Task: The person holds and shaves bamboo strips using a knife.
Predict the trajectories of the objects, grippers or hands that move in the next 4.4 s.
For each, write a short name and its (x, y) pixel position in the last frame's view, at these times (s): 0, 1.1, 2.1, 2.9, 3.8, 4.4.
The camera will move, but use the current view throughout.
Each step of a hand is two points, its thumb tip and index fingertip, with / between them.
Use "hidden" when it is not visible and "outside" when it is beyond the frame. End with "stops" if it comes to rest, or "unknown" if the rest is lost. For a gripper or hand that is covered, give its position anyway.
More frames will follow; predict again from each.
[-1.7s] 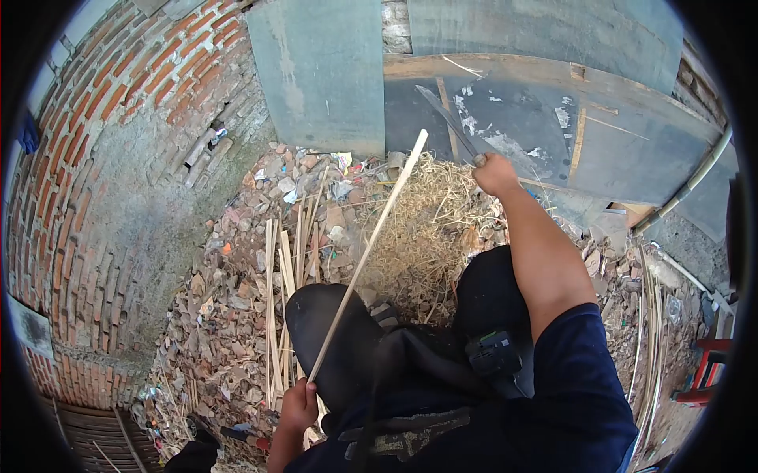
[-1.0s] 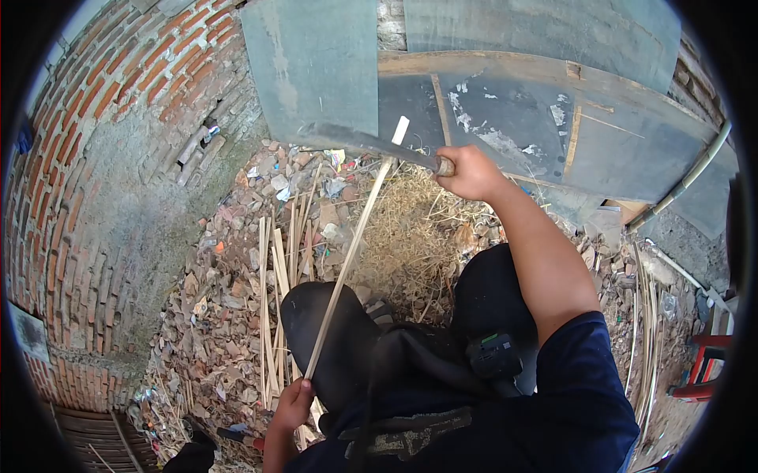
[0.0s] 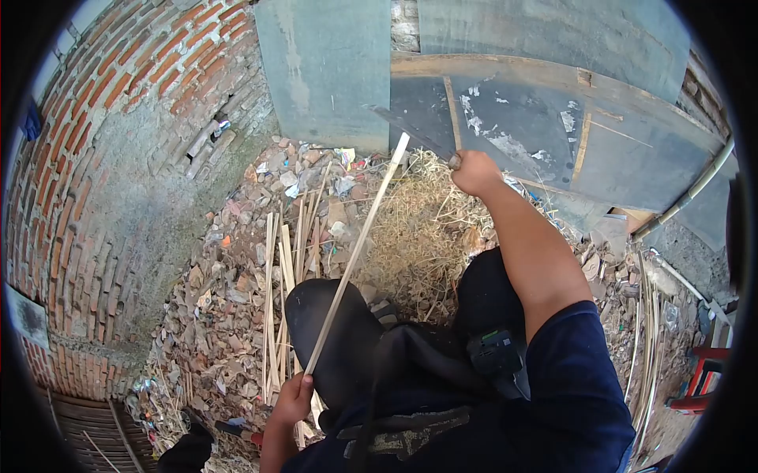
large knife with wooden handle: (419, 136) (385, 161) (408, 157) (424, 141) (388, 146) (362, 189)
right hand: (456, 173)/(456, 166) (440, 193)/(434, 182) (452, 184)/(453, 177) (466, 179)/(466, 167) (435, 181)/(440, 167) (424, 210)/(420, 199)

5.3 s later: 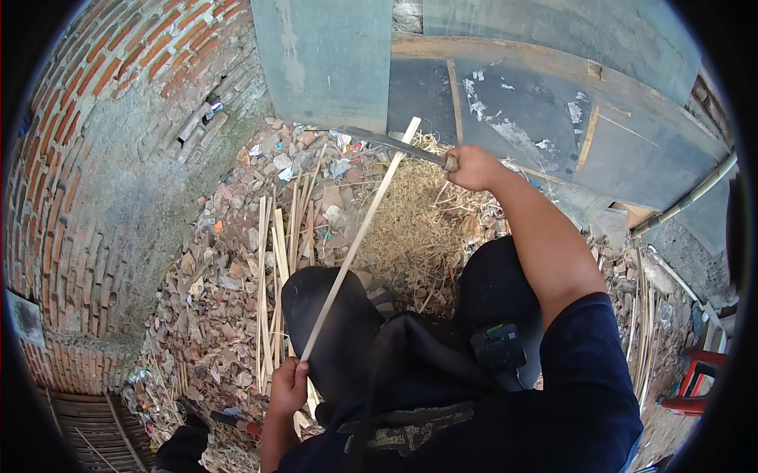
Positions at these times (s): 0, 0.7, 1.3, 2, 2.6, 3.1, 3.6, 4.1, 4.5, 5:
long thin bamboo strip: (356, 242) (354, 243) (351, 232) (346, 252) (351, 259) (353, 251) (355, 254) (354, 250) (355, 257) (355, 269)
large knife with wooden handle: (397, 144) (386, 154) (360, 206) (401, 128) (393, 157) (376, 167) (378, 167) (380, 171) (396, 159) (425, 147)
left hand: (304, 362)/(305, 372) (301, 363)/(300, 375) (309, 362)/(301, 371) (301, 357)/(298, 369) (306, 358)/(295, 369) (307, 358)/(297, 368) (306, 356)/(297, 366) stops
right hand: (448, 176)/(454, 169) (444, 186)/(440, 176) (431, 209)/(426, 196) (440, 172)/(443, 166) (451, 184)/(448, 177) (442, 190)/(433, 184) (444, 188)/(436, 181) (451, 190)/(445, 184) (456, 181)/(449, 172) (471, 173)/(470, 169)

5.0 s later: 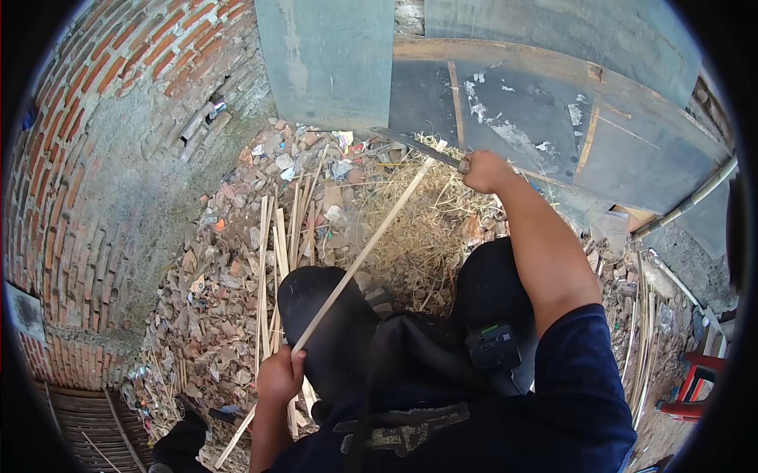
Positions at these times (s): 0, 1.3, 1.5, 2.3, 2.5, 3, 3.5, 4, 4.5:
long thin bamboo strip: (353, 268) (360, 254) (359, 251) (360, 256) (364, 246) (364, 236) (357, 230) (361, 229) (365, 226)
large knife with wooden handle: (424, 148) (406, 144) (414, 144) (437, 119) (413, 142) (480, 106) (457, 86) (467, 75) (477, 78)
right hand: (470, 175)/(469, 170) (462, 177)/(456, 166) (467, 178)/(460, 167) (480, 167)/(479, 155) (477, 171)/(473, 157) (501, 163)/(509, 153) (477, 146)/(490, 140) (482, 139)/(495, 136) (490, 132)/(502, 129)

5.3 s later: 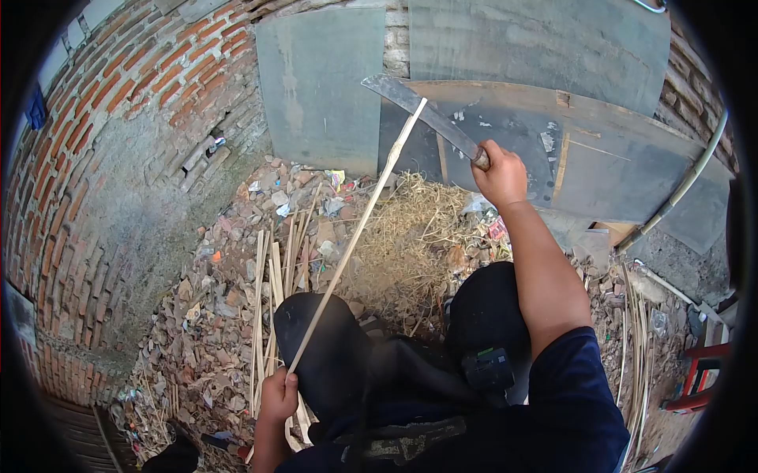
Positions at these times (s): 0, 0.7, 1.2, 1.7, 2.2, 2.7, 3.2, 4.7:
long thin bamboo strip: (351, 247) (340, 253) (339, 260) (239, 249) (305, 138) (209, 44) (216, 99) (355, 206)
large knife with wooden handle: (429, 115) (404, 141) (402, 149) (476, 120) (461, 100) (454, 80) (441, 91) (419, 170)
left hand: (295, 373)/(289, 386) (290, 374)/(288, 389) (287, 377)/(286, 393) (249, 361)/(263, 378) (250, 284)/(248, 289) (304, 124)/(295, 128) (420, 162)/(409, 156) (184, 235)/(183, 241)
right hand: (477, 160)/(482, 149) (463, 175)/(462, 163) (464, 178)/(461, 167) (485, 164)/(492, 159) (450, 159)/(457, 161) (437, 157)/(444, 156) (437, 171)/(443, 170) (496, 190)/(498, 175)

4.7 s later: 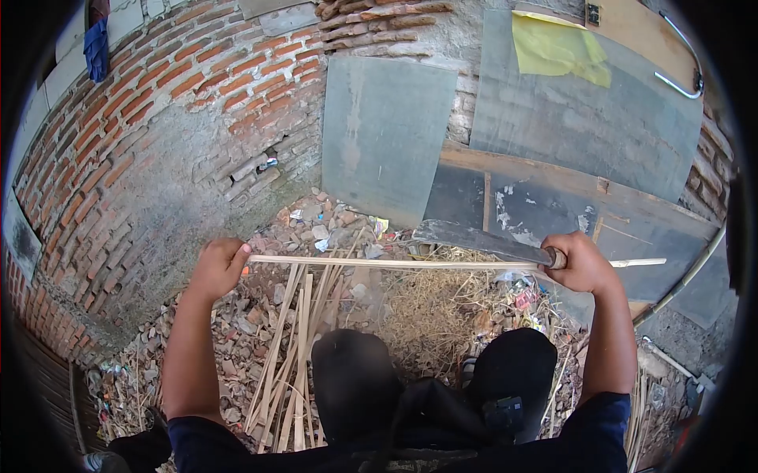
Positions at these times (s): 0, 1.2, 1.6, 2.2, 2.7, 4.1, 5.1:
long thin bamboo strip: (432, 265) (491, 182) (464, 150) (460, 165) (490, 260) (384, 268) (387, 284)
large knife with wooden handle: (486, 242) (477, 203) (455, 222) (467, 238) (452, 245) (446, 250) (405, 298)
left hand: (248, 249)/(243, 254) (334, 325)/(335, 338) (366, 316)/(365, 327) (357, 341)/(359, 352) (332, 364)/(328, 372) (320, 389)/(318, 401) (315, 415)/(316, 426)
right hand: (544, 268)/(549, 256) (526, 235)/(526, 217) (479, 268)/(489, 258) (498, 280)/(507, 268) (494, 281)/(503, 272) (473, 291)/(481, 282) (453, 316)/(456, 301)

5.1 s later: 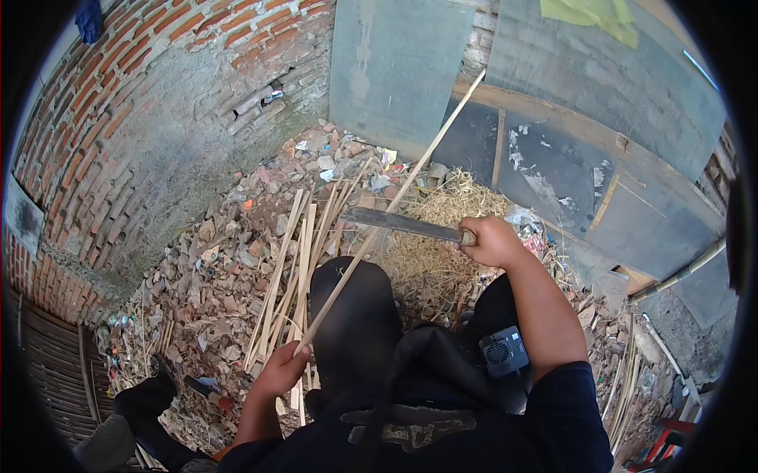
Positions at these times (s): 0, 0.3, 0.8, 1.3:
long thin bamboo strip: (390, 209) (389, 211) (337, 238) (358, 318)
large knife with wooden handle: (409, 225) (412, 222) (364, 226) (385, 248)
left hand: (307, 349)/(309, 362) (307, 349)/(305, 361) (201, 372)/(200, 376) (187, 348)/(185, 347)
right hand: (458, 248)/(462, 232) (458, 245)/(466, 230) (445, 240)/(440, 224) (458, 280)/(459, 266)

